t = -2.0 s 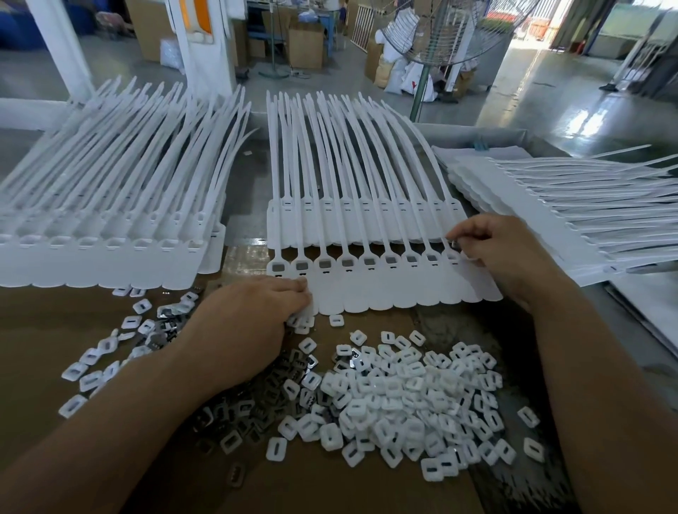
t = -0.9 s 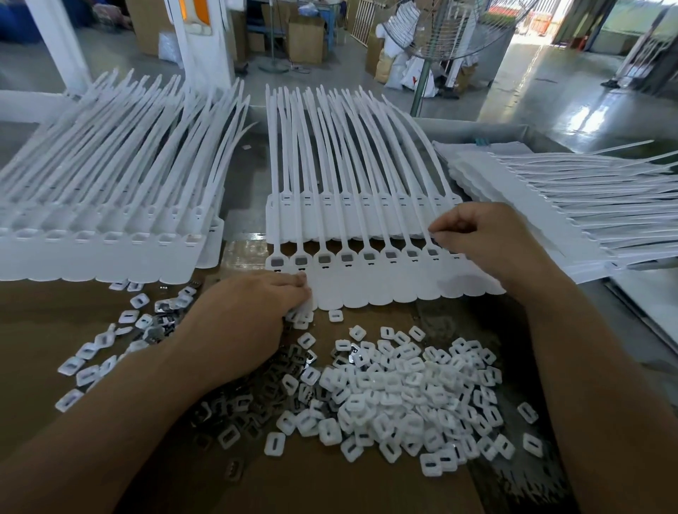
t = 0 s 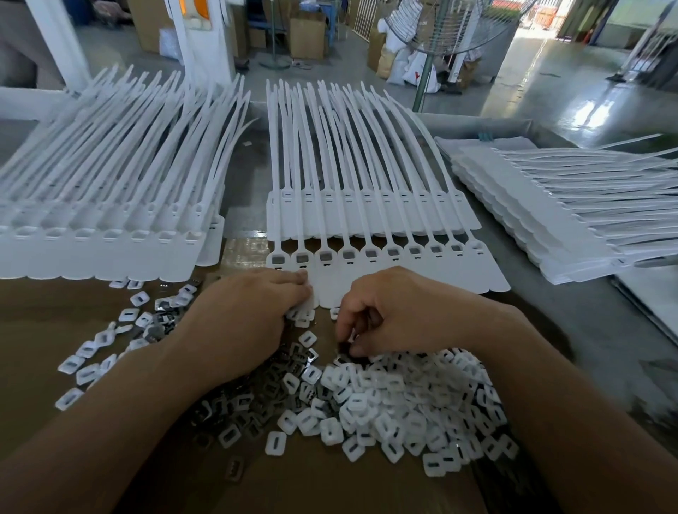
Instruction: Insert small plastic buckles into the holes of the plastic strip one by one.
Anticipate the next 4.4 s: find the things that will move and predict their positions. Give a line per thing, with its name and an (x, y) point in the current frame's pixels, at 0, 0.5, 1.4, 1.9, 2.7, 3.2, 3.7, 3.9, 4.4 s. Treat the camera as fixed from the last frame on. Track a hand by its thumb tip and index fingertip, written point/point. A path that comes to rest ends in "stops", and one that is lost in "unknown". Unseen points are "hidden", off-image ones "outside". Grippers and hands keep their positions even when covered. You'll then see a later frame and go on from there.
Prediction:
small metal clip: (344, 349) (374, 309) (424, 243) (489, 221) (475, 247) stops
left hand: (280, 296)/(326, 267) (279, 297)/(325, 267) (278, 297)/(327, 267) (275, 297)/(327, 267) (274, 295)/(326, 263) (272, 297)/(324, 266) (265, 304)/(332, 274) (270, 300)/(342, 266) (265, 308)/(343, 271)
right hand: (340, 349)/(328, 342) (340, 346)/(337, 347) (423, 243)/(411, 237) (496, 219)/(487, 208) (474, 250)/(470, 247) (474, 247)/(469, 243) (458, 250)/(462, 236) (459, 255)/(462, 235) (353, 322)/(346, 318)

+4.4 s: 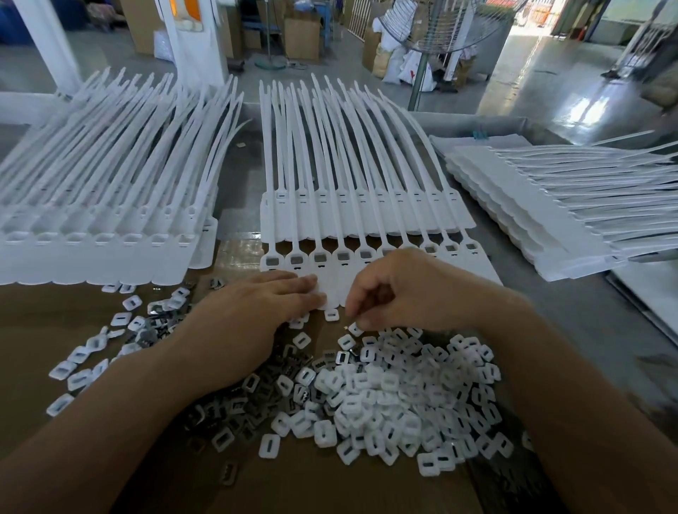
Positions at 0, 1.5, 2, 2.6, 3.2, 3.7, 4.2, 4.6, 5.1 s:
white plastic buckle: (355, 329) (321, 250) (271, 257) stops
white plastic buckle: hidden hidden hidden (386, 331) (386, 331) (386, 331) (386, 331) (385, 327) (331, 267)
left hand: (261, 312)/(338, 274) (277, 312)/(342, 274) (282, 314)/(336, 285) (277, 316)/(330, 289) (279, 316)/(335, 284) (276, 316)/(333, 288) (272, 307)/(340, 272) (276, 306)/(339, 272) (282, 309)/(343, 274)
right hand: (349, 324)/(341, 320) (318, 253)/(313, 250) (271, 252)/(262, 252) (280, 259)/(264, 254) (302, 256)/(268, 260) (298, 258)/(268, 260) (356, 318)/(356, 317) (370, 329)/(371, 322) (323, 269)/(323, 268)

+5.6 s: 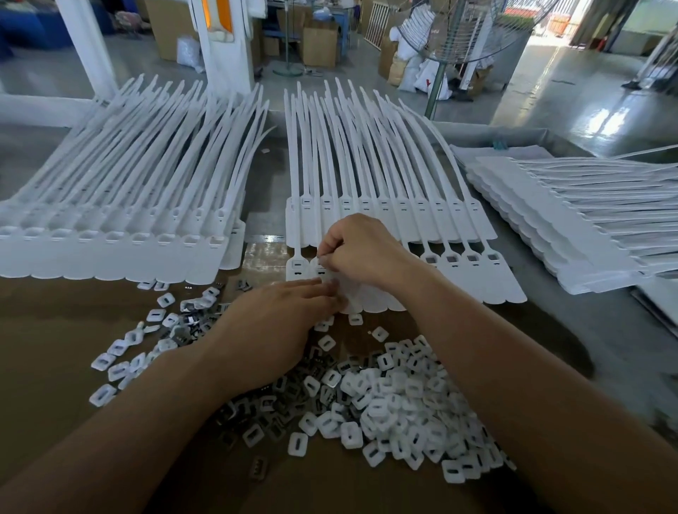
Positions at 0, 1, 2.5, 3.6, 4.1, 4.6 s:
white plastic buckle: hidden hidden (330, 314) (340, 258) stops
left hand: (299, 316)/(357, 286) (300, 313)/(358, 286) (305, 307)/(340, 303) (302, 306)/(359, 277) stops
right hand: (322, 255)/(313, 262) (313, 260)/(325, 247) (330, 304)/(336, 309) (338, 255)/(330, 254) (341, 254)/(340, 250) (356, 265)/(358, 266)

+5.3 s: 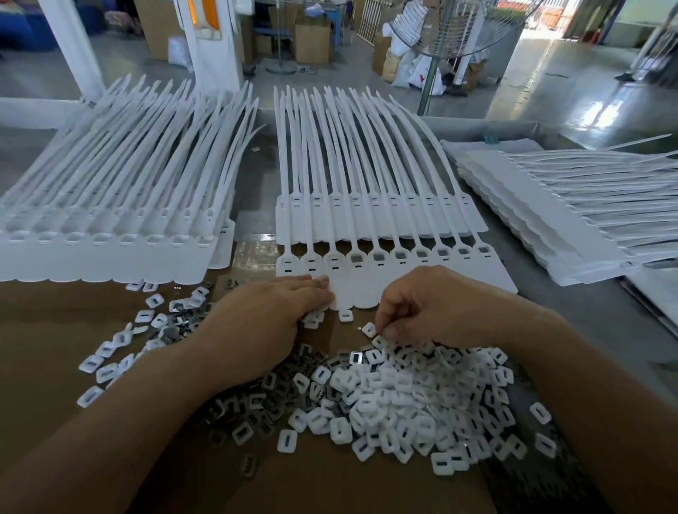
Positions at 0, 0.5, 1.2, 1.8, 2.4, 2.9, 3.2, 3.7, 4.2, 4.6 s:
white plastic buckle: hidden (367, 352) (371, 273) (355, 255) stops
white plastic buckle: hidden hidden hidden hidden hidden (427, 330) (427, 330) (423, 316) (381, 245) (376, 253)
right hand: (373, 334)/(373, 336) (357, 354)/(360, 351) (366, 278)/(365, 280) (348, 251)/(347, 252) (347, 252)/(351, 246) (364, 258)/(363, 250) (403, 319)/(398, 311) (411, 322)/(413, 315) (380, 237)/(375, 239) (378, 249)/(373, 251)

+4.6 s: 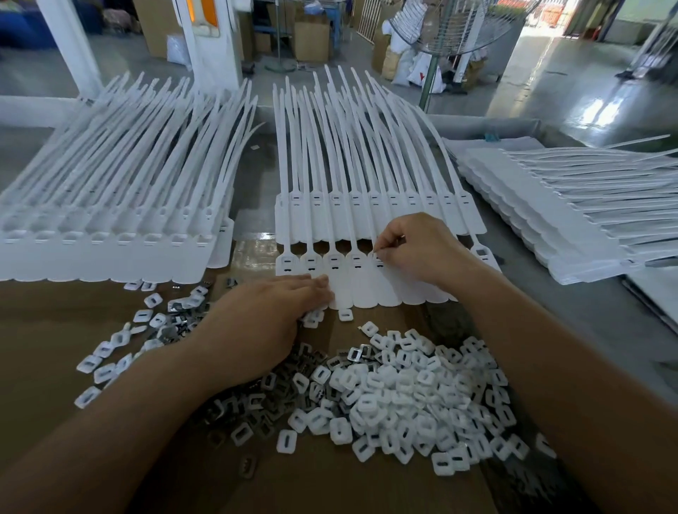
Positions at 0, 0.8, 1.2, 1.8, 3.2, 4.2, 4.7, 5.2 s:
white plastic buckle: hidden hidden hidden (407, 350) (406, 344) (418, 270) (400, 249) (399, 257)
right hand: (379, 250)/(373, 252) (373, 254)/(373, 249) (383, 264)/(381, 260) (397, 356)/(398, 346) (396, 349)/(399, 338) (411, 277)/(413, 268) (398, 243)/(388, 240) (397, 253)/(389, 248)

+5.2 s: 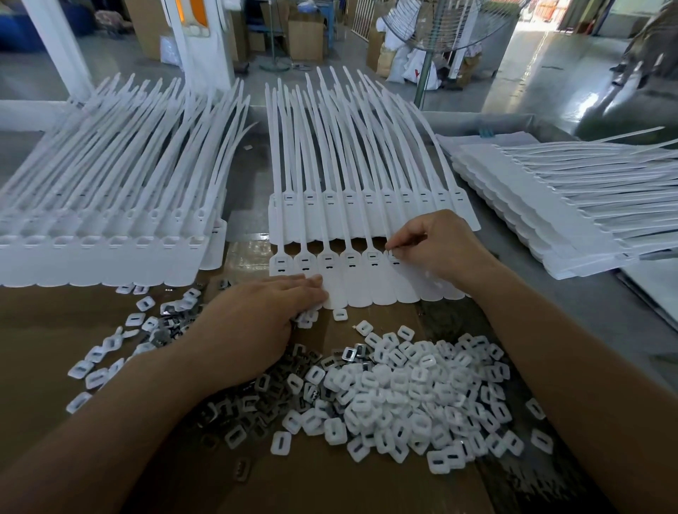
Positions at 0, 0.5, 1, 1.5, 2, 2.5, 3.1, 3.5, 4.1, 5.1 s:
white plastic buckle: hidden hidden hidden hidden hidden (393, 328) (419, 249) (415, 243) stops
right hand: (390, 250)/(381, 245) (388, 255)/(389, 244) (386, 254)/(387, 244) (398, 305)/(398, 303) (389, 328)/(392, 332) (379, 329)/(387, 325) (416, 251)/(416, 246) (417, 235)/(410, 237) (408, 252)/(403, 249) (412, 243)/(414, 235)

